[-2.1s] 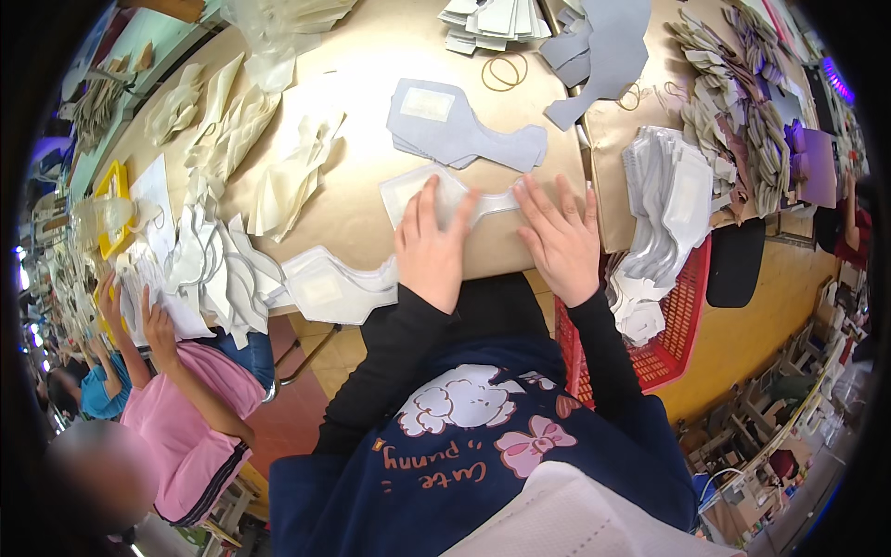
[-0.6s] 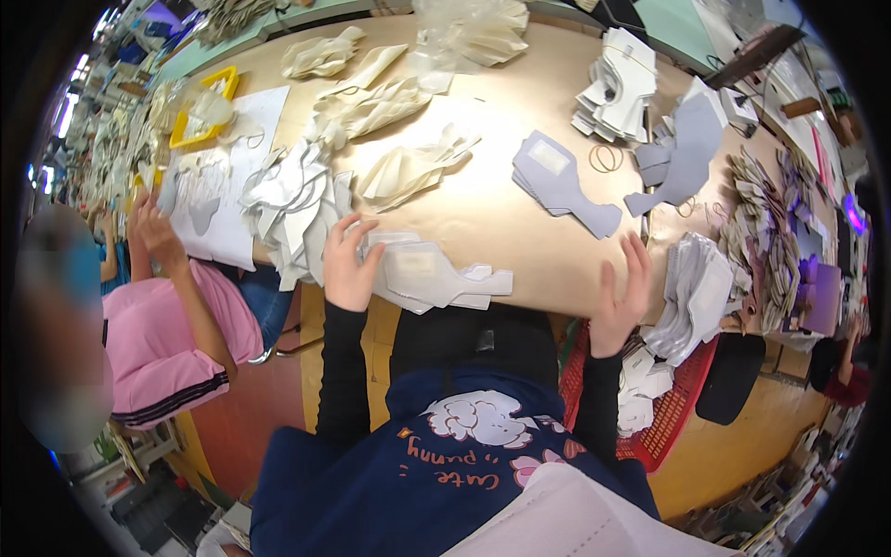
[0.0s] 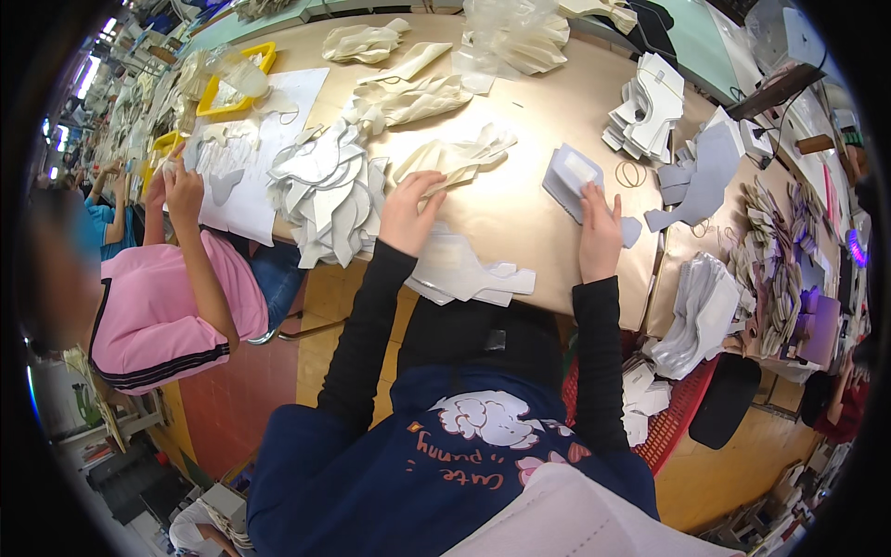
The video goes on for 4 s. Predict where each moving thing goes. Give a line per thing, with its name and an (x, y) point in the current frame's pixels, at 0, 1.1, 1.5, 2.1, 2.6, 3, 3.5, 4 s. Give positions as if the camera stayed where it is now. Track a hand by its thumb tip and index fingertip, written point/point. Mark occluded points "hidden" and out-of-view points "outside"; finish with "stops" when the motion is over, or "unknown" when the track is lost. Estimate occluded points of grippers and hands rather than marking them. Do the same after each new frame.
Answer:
grey fabric panel with patch: (576, 184) (574, 248) (574, 248) (568, 253) stops
translucent white lining piece: (443, 162) (543, 280) (553, 278) (559, 263) (554, 259) (555, 259) (555, 259) (562, 259)
left hand: (442, 193)/(441, 177) (515, 275)/(520, 260) (527, 281)/(543, 251) (516, 257)/(527, 229) (517, 261)/(519, 234) (518, 254)/(519, 241) (524, 255)/(530, 234) (522, 254)/(531, 237)
right hand: (585, 202)/(589, 183) (534, 287)/(534, 245) (552, 293)/(561, 246) (552, 273)/(551, 245) (544, 267)/(543, 240) (544, 267)/(543, 241) (543, 266)/(543, 240) (569, 276)/(569, 254)

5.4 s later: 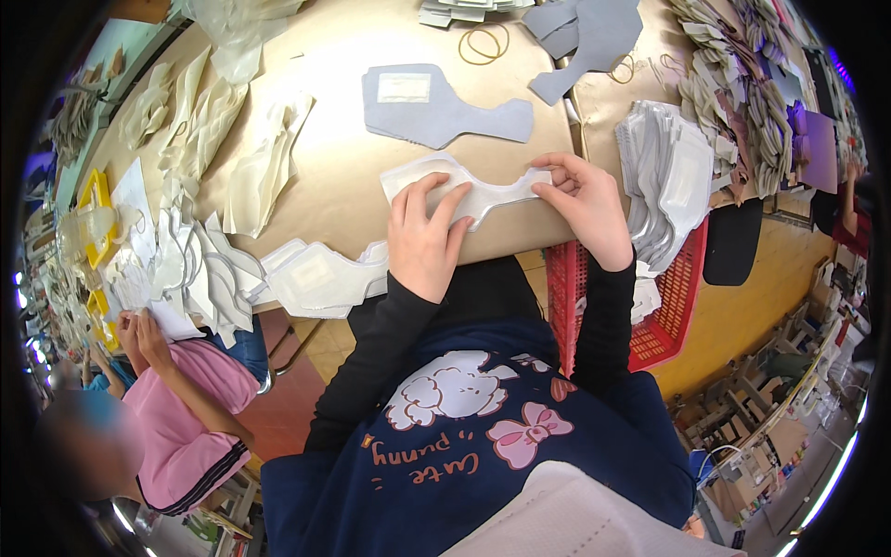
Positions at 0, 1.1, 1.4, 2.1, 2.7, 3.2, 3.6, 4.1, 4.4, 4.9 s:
grey fabric panel with patch: (452, 194) (455, 196) (458, 193) (454, 196) (453, 191) (455, 190) (456, 190) (454, 195) (458, 191) (396, 265)
translucent white lining piece: (452, 195) (457, 197) (459, 195) (452, 199) (451, 194) (453, 193) (454, 194) (449, 198) (454, 194) (389, 272)
left hand: (461, 221)/(463, 185) (460, 225)/(503, 198) (461, 221)/(482, 181) (472, 221)/(455, 163) (464, 231)/(495, 191) (459, 230)/(492, 200) (455, 241)/(484, 232) (489, 240)/(482, 185) (478, 196)/(451, 140) (386, 257)/(372, 213)
right hand: (538, 188)/(537, 170) (538, 221)/(536, 174) (538, 217)/(548, 164) (518, 234)/(516, 177) (517, 228)/(509, 184) (525, 236)/(507, 195) (518, 231)/(505, 188) (522, 218)/(514, 174) (529, 205)/(528, 160) (476, 232)/(470, 218)

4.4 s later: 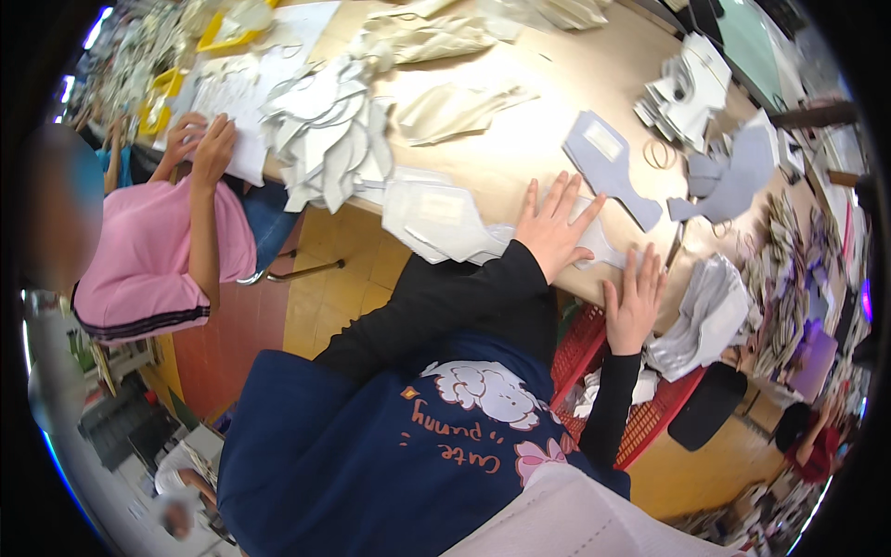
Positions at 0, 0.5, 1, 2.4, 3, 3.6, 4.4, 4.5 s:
grey fabric panel with patch: (582, 234) (548, 247) (446, 223) hidden hidden (609, 94) stops
translucent white lining piece: (582, 234) (548, 247) (443, 222) hidden hidden (606, 92) stops
stack of white-lined fabric panels: (440, 220) (440, 220) (442, 231) (568, 251) (730, 283) (609, 108) stops
stack of grey fabric panels: (607, 167) (607, 167) (607, 167) (607, 167) (591, 199) (535, 213) stops
grey fabric panel with patch: hidden hidden hidden (607, 164) (595, 199) (515, 201) stops
translucent white lining piece: hidden hidden hidden hidden hidden (476, 108) (518, 221) (518, 219)
translucent cream lining piece: hidden hidden hidden hidden hidden (476, 105) (504, 190) (505, 180)
left hand: (583, 249)/(598, 197) (528, 238)/(555, 201) (416, 237)/(377, 186) (532, 143)/(540, 117) (572, 194)/(574, 151) (460, 119)/(455, 103) (479, 195)/(479, 163) (480, 176)/(483, 144)
right hand: (609, 280)/(631, 248) (581, 269)/(587, 256) (456, 257)/(474, 218) (570, 269)/(574, 248) (715, 311)/(752, 295) (594, 198)/(605, 167) (529, 240)/(526, 233) (533, 245)/(527, 235)

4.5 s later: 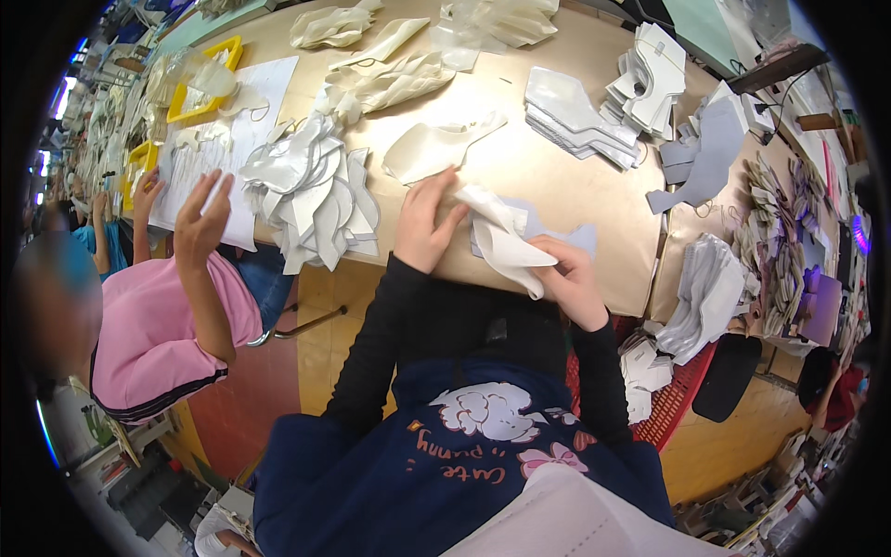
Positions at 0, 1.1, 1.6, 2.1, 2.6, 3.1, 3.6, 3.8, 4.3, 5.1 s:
stack of grey fabric panels: (526, 234) (526, 234) (526, 234) (526, 234) (528, 240) (525, 234) (530, 198) stops
grey fabric panel with patch: (482, 234) (482, 234) (482, 234) (475, 214) (522, 237) (526, 238) (534, 231) (535, 245) (521, 242) (490, 240)
translucent white lining piece: (507, 245) (508, 236) (621, 263) (661, 286) (647, 268) (580, 269) (581, 273) (620, 277) stops
translucent cream lining piece: (487, 210) (411, 130) (438, 145) stops
left hand: (463, 209)/(460, 178) (378, 148)/(372, 138) (423, 207)/(434, 180) (449, 238)/(461, 216) (495, 271)/(508, 257) (490, 261)/(499, 221) (507, 228)/(508, 197) (508, 248)/(510, 218) (507, 237)/(509, 222) (454, 212)/(470, 205)
right hand: (525, 267)/(518, 258) (524, 244)/(512, 236) (615, 278)/(612, 252) (661, 283)/(668, 264) (654, 284)/(657, 271) (603, 268)/(620, 224) (598, 273)/(594, 245) (644, 256)/(655, 228) (541, 238)/(538, 227) (511, 230)/(517, 226)

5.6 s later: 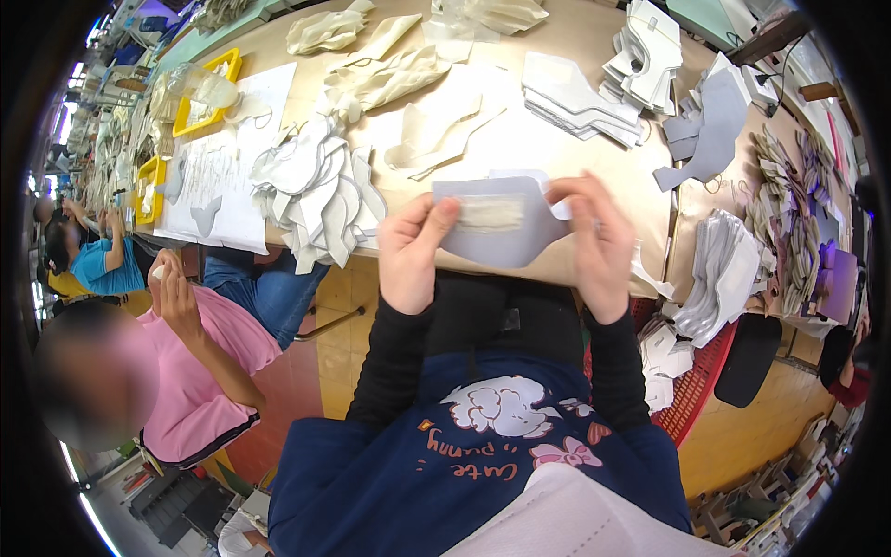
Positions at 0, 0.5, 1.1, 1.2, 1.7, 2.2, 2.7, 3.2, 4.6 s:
stack of grey fabric panels: (526, 177) (542, 192) (558, 177) stops
grey fabric panel with patch: (498, 223) (433, 257) (484, 257) (495, 251) (535, 261) (533, 263) (534, 262) (524, 239) (527, 253)
translucent white lining piece: (645, 270) (645, 270) (615, 245) (612, 242) (665, 279) (575, 247) (613, 251) (545, 271) (520, 258)
left hand: (449, 210)/(455, 201) (447, 281)/(452, 307) (429, 234)/(422, 216) (456, 229)/(451, 210) (494, 253)/(502, 238) (484, 275)/(511, 254) (500, 269)/(491, 225) (507, 268)/(510, 249) (476, 254)/(479, 234)
right hand: (565, 206)/(566, 192) (519, 246)/(515, 229) (630, 250)/(638, 224) (622, 242)/(630, 219) (661, 248)/(681, 228) (584, 253)/(591, 220) (624, 245)/(632, 211) (567, 269)/(566, 253) (522, 265)/(514, 236)

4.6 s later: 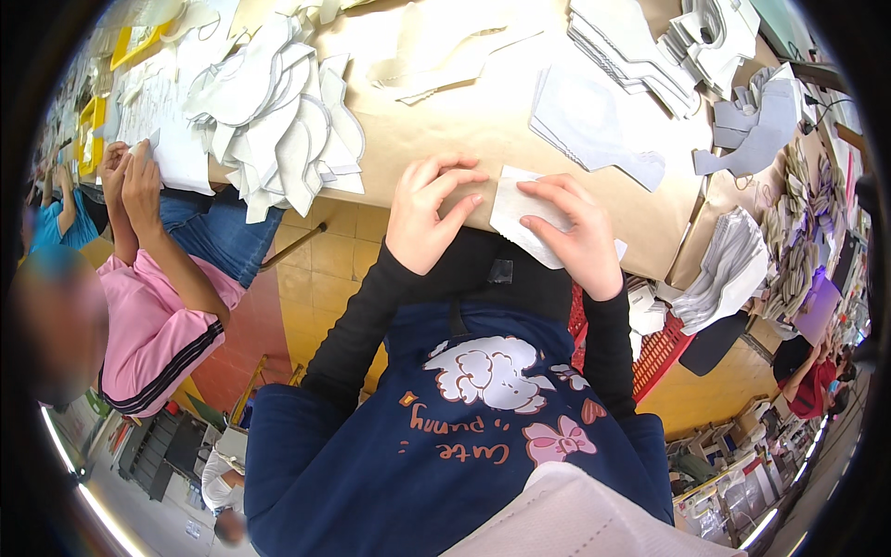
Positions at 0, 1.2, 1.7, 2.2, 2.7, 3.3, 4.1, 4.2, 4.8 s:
grey fabric panel with patch: (540, 213) (542, 215) (543, 218) (541, 215) (546, 218) (548, 221) (553, 225) (556, 225) (545, 216)
left hand: (474, 200)/(480, 177) (492, 212)/(499, 180) (485, 211)/(495, 178) (539, 232)/(550, 204) (533, 230)/(545, 200) (575, 263)/(600, 251) (554, 231)/(575, 213) (534, 219)/(553, 195) (522, 224)/(546, 188)
right hand: (529, 222)/(525, 187) (528, 220)/(525, 187) (568, 243)/(566, 229) (578, 245)/(577, 223) (602, 250)/(609, 224) (620, 263)/(636, 244) (588, 270)/(613, 238) (590, 270)/(621, 238) (536, 262)/(532, 241)

